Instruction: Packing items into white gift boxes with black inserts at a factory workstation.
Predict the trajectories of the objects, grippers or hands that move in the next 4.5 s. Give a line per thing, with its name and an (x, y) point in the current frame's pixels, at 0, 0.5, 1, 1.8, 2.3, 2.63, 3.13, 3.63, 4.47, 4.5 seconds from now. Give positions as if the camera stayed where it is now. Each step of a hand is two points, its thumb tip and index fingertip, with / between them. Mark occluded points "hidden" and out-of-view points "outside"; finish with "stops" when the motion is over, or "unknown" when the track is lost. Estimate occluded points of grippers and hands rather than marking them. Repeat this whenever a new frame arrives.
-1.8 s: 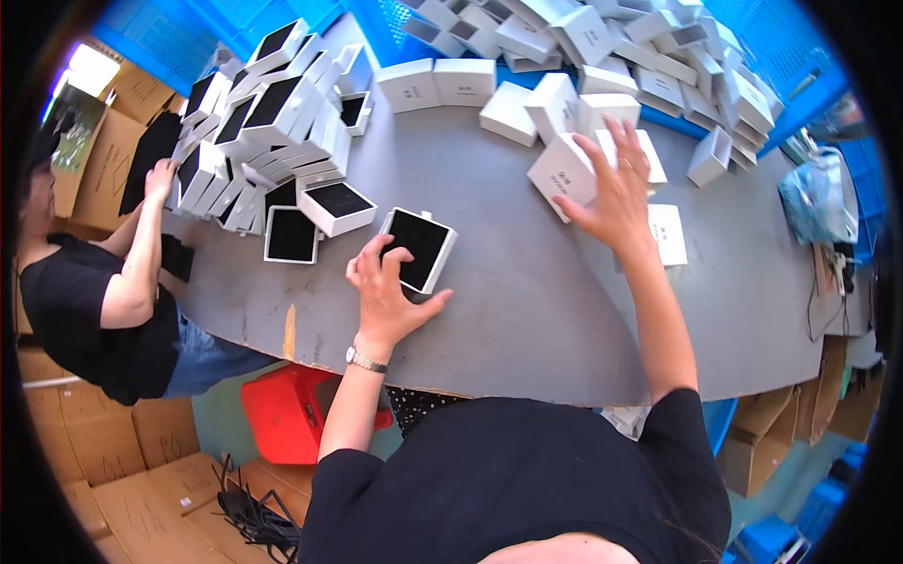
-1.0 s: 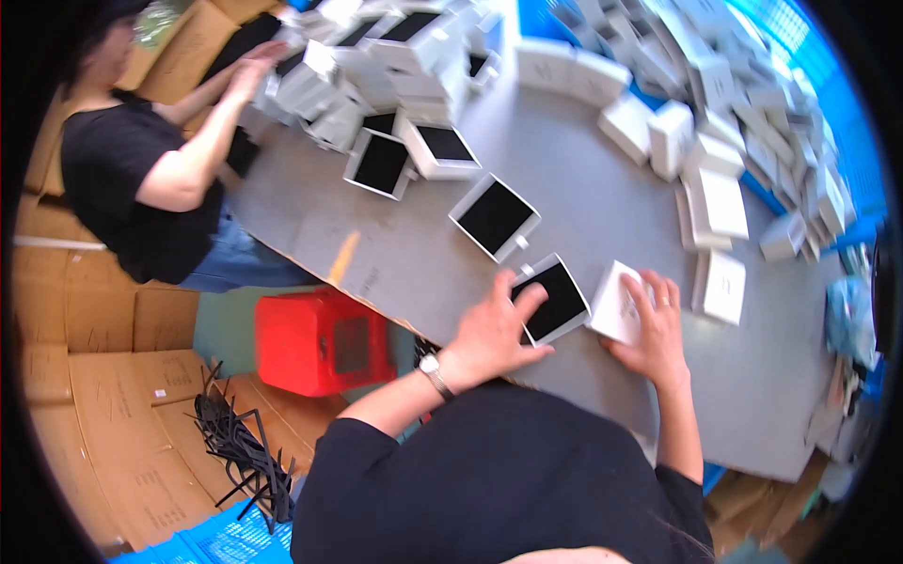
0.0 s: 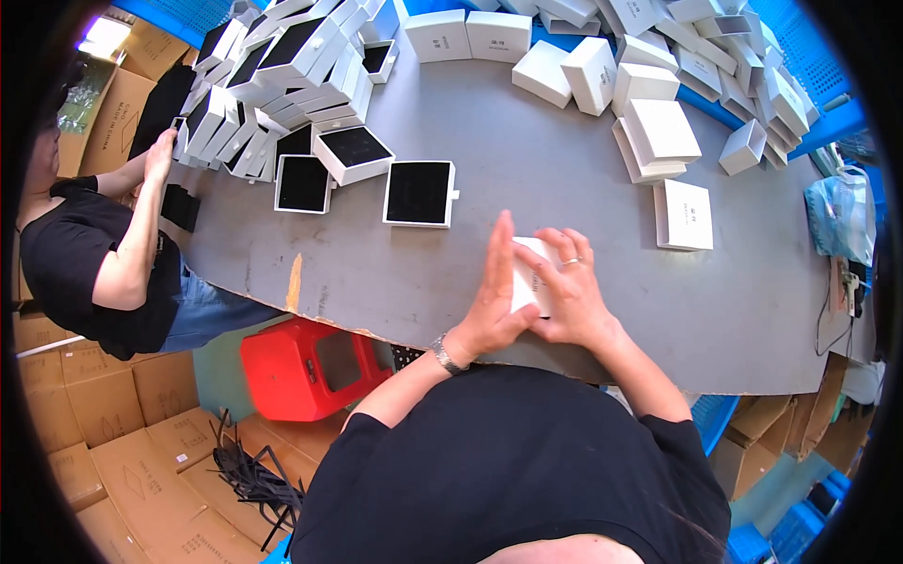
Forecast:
white tray with black insert: (420, 193) (505, 224) (520, 298) (517, 271) hidden hidden hidden hidden hidden hidden
white tray with black insert: (353, 152) (353, 152) (353, 152) (353, 152) (353, 152) (405, 158) (454, 240) (475, 258) (488, 272) (487, 274)
white box sleeve: (684, 214) (674, 210) (601, 287) (550, 282) (615, 316) (747, 385) stops
white box sleeve: (663, 131) (663, 131) (663, 131) (663, 131) (663, 131) (662, 128) (591, 189) (590, 295) (541, 270) (539, 272)
left hand: (548, 321)/(510, 224) (483, 262)/(496, 247) (512, 315)/(492, 291) (508, 259)/(498, 214) (435, 211)/(415, 164) (421, 200)/(422, 182) (470, 272)/(450, 213) (473, 293)/(454, 233) (479, 300)/(475, 231) (478, 302)/(474, 232)
right hand: (530, 317)/(517, 256) (657, 258)/(678, 210) (598, 325)/(593, 283) (551, 313)/(544, 273) (617, 339)/(618, 279) (642, 165)/(673, 128) (587, 235)/(575, 179) (545, 265)/(598, 270) (537, 305)/(528, 229) (536, 304)/(527, 228)

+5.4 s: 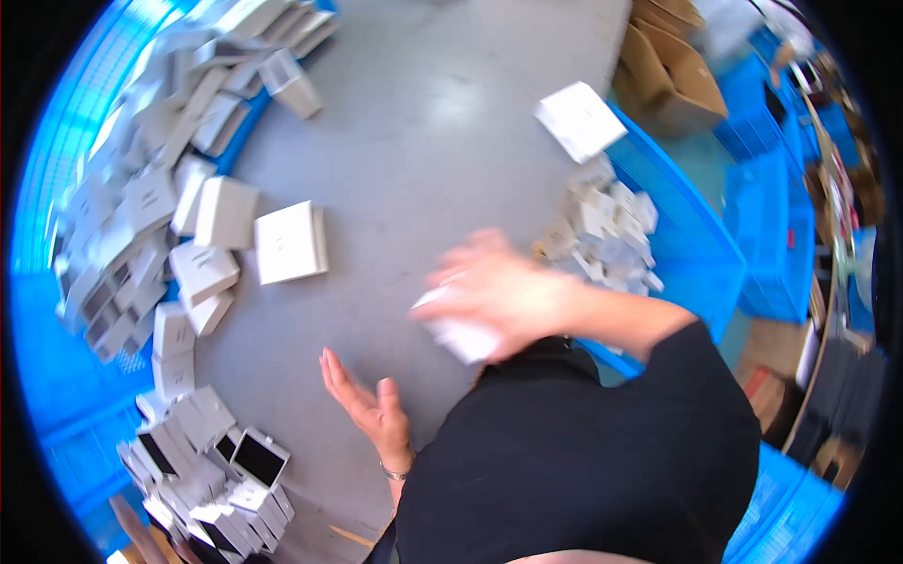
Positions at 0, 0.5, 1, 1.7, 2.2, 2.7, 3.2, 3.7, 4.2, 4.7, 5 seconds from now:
white tray with black insert: (260, 457) (274, 448) (288, 409) (332, 405) hidden hidden hidden hidden hidden hidden hidden
white tray with black insert: (231, 473) (231, 473) (231, 473) (231, 473) (231, 473) (278, 452) (317, 431) (331, 420) (334, 420) hidden hidden
white box sleeve: (291, 243) (293, 263) (344, 350) (334, 373) (368, 355) (524, 167) stops
white box sleeve: (226, 213) (226, 213) (226, 213) (226, 213) (226, 213) (256, 246) (376, 290) (358, 359) (357, 370) (363, 317) (435, 173)
left hand: (370, 389)/(319, 366) (307, 452)/(274, 463) (340, 433)/(296, 427) (365, 420)/(296, 394) (324, 401)/(263, 405) (319, 424)/(273, 424) (363, 433)/(304, 411) (377, 411)/(321, 400) (386, 406)/(320, 395) (272, 408)/(222, 419) (186, 437)/(148, 456)
right hand: (484, 359)/(436, 320) (341, 303)/(284, 264) (386, 362)/(318, 339) (368, 373)/(301, 378) (401, 365)/(333, 360) (269, 255)/(241, 222) (417, 305)/(372, 280) (395, 365)/(347, 357) (394, 371)/(347, 365) (405, 329)/(348, 311) (262, 296)/(204, 259)

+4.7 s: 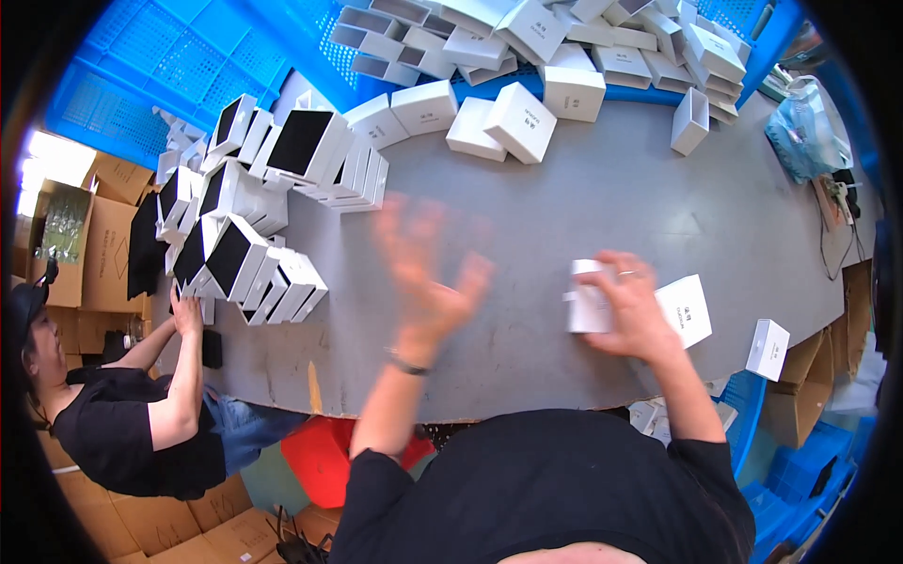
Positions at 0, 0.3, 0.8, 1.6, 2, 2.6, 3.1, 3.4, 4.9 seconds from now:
white tray with black insert: (305, 144) (305, 145) (462, 292) (500, 311) (461, 291) (482, 302) (482, 305) (489, 317) hidden
white box sleeve: (590, 296) (713, 296) stops
white box sleeve: (519, 121) (519, 121) (568, 244) (578, 268) (548, 282) (540, 301) (541, 299) (538, 310) (614, 281)
left hand: (467, 257)/(421, 207) (334, 167)/(280, 130) (495, 343)/(444, 288) (501, 343)/(484, 279) (474, 321)/(435, 259) (488, 332)/(455, 270) (490, 334)/(454, 273) (490, 346)/(468, 280) (401, 207)/(356, 174)
right hand: (592, 333)/(587, 280) (544, 193)/(551, 122) (580, 245)/(584, 193) (584, 254)/(579, 239) (557, 317)/(534, 253) (544, 332)/(521, 267) (543, 328)/(524, 264) (542, 336)/(521, 273) (606, 314)/(606, 251)

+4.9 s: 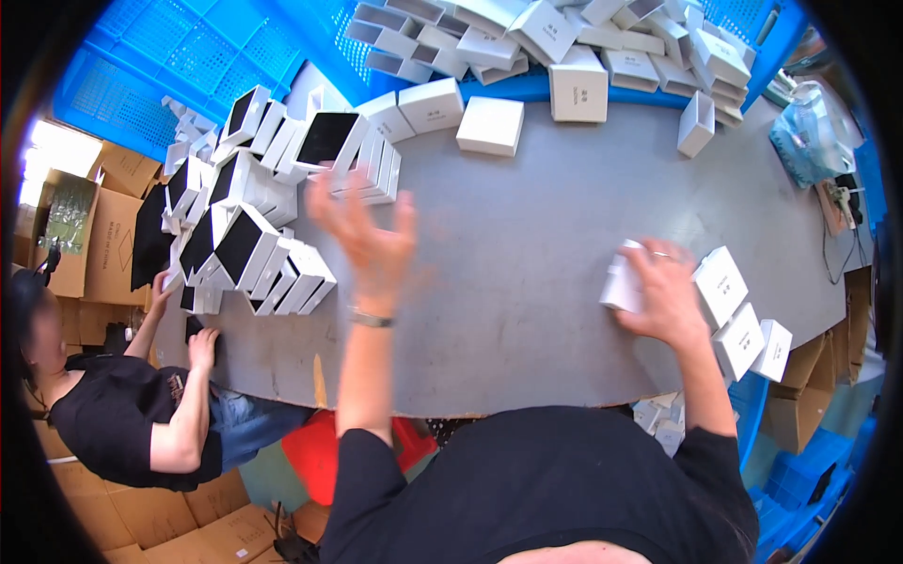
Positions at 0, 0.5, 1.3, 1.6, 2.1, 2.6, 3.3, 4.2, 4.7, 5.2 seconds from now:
white tray with black insert: (330, 141) (441, 224) (478, 270) (453, 271) (495, 312) (495, 314) hidden hidden hidden hidden
white box sleeve: (625, 279) (706, 314) (706, 314) (706, 314) (706, 314) (706, 314) (706, 314) (706, 314) hidden hidden
white box sleeve: (490, 125) (497, 128) (553, 276) (549, 272) (542, 310) (545, 314) (485, 312) (559, 230) hidden hidden
left hand: (419, 196)/(376, 161) (459, 263)/(422, 225) (484, 308)/(457, 246) (465, 309)/(431, 248) (492, 347)/(495, 278) (492, 346)/(499, 278) (440, 282)/(461, 230) (544, 243)/(538, 212) outside (789, 272)/(746, 277)
right hand: (616, 312)/(617, 250) (501, 169)/(499, 125) (570, 303)/(543, 251) (560, 311)/(531, 256) (554, 328)/(516, 273) (554, 338)/(516, 281) (497, 328)/(474, 269) (563, 256)/(567, 198) (741, 326)/(773, 299) (664, 3)/outside

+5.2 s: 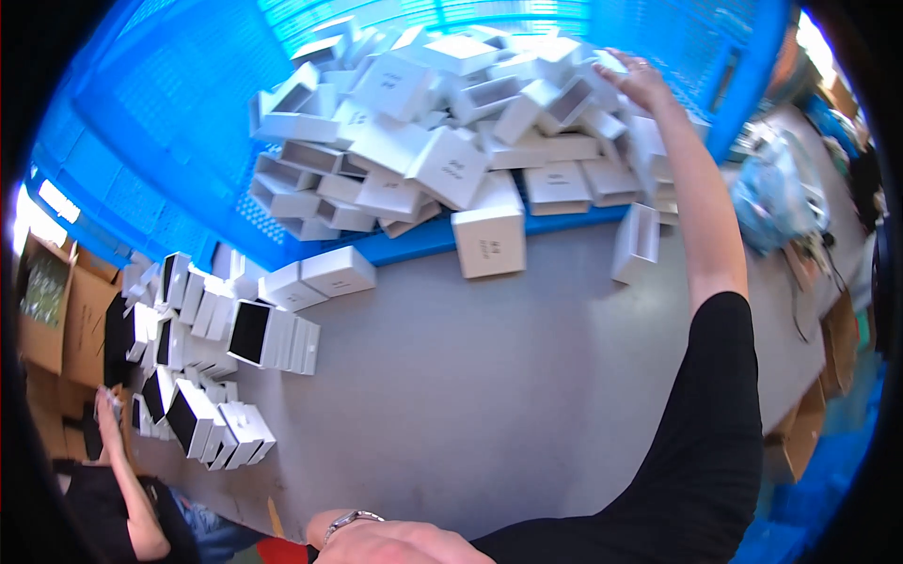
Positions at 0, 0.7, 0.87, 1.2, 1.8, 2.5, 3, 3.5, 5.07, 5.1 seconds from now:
white box sleeve: hidden (250, 257) (250, 257) (250, 257) (250, 257) (250, 257) (250, 257) (276, 266) hidden hidden
bunch of white box sleeves: (303, 190) (303, 190) (303, 190) (291, 198) (270, 240) (348, 318) (369, 315) stops
left hand: outside outside outside outside outside outside outside outside (326, 416)/(279, 394) (304, 404)/(258, 384)
right hand: (595, 78)/(608, 52) (512, 136)/(514, 110) (358, 127)/(340, 91) (315, 151)/(284, 134) (302, 248)/(275, 232) (343, 317)/(346, 295) (264, 282)/(265, 261) (300, 275)/(273, 263) (535, 460)/(533, 412) (528, 457)/(527, 411)

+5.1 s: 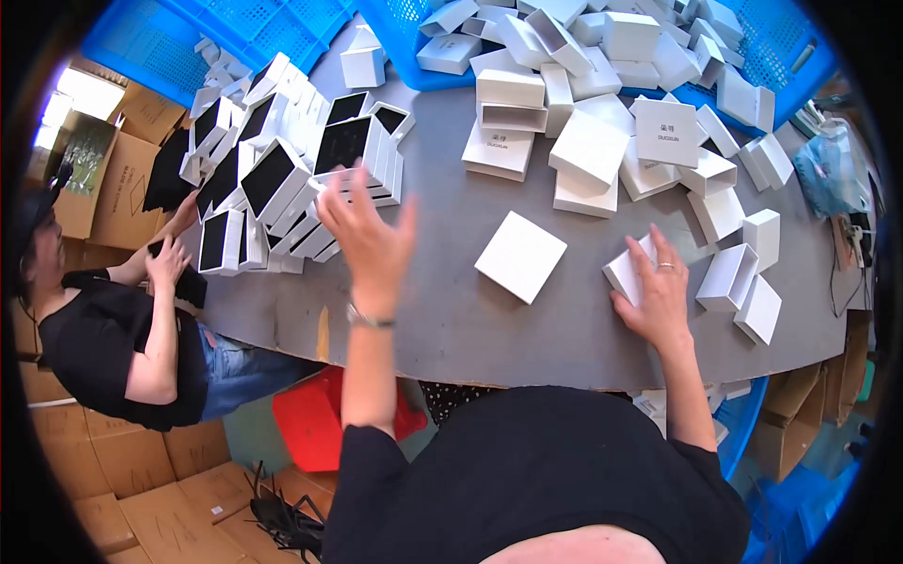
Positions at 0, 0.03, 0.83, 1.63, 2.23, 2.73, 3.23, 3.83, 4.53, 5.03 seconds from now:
white tray with black insert: (346, 147) (346, 147) (376, 145) (475, 303) (519, 309) (519, 317) (522, 319) hidden hidden hidden
white tray with black insert: hidden hidden hidden (393, 167) (393, 167) (393, 167) (393, 167) (393, 167) (495, 304) (526, 327)
white box sleeve: (521, 255) (521, 255) (570, 347) (585, 331) (564, 315) (563, 318) (560, 319) (561, 324) hidden hidden
white box sleeve: (632, 271) (627, 269) (684, 252) (684, 252) (684, 252) (684, 252) (684, 252) (684, 252) (572, 313) (574, 324)
left hand: (423, 210)/(381, 174) (400, 196)/(359, 162) (388, 187)/(364, 171) (482, 350)/(447, 285) (511, 343)/(509, 273) (516, 346)/(510, 282) (521, 345)/(514, 278) (538, 313)/(523, 246) (519, 320)/(463, 258) (510, 359)/(520, 287)
right hand: (616, 297)/(627, 240) (611, 293)/(623, 235) (560, 347)/(561, 303) (594, 377)/(585, 296) (563, 347)/(564, 276) (569, 345)/(558, 277) (567, 340)/(555, 277) (573, 355)/(563, 290) (578, 344)/(562, 287) (579, 352)/(551, 307)

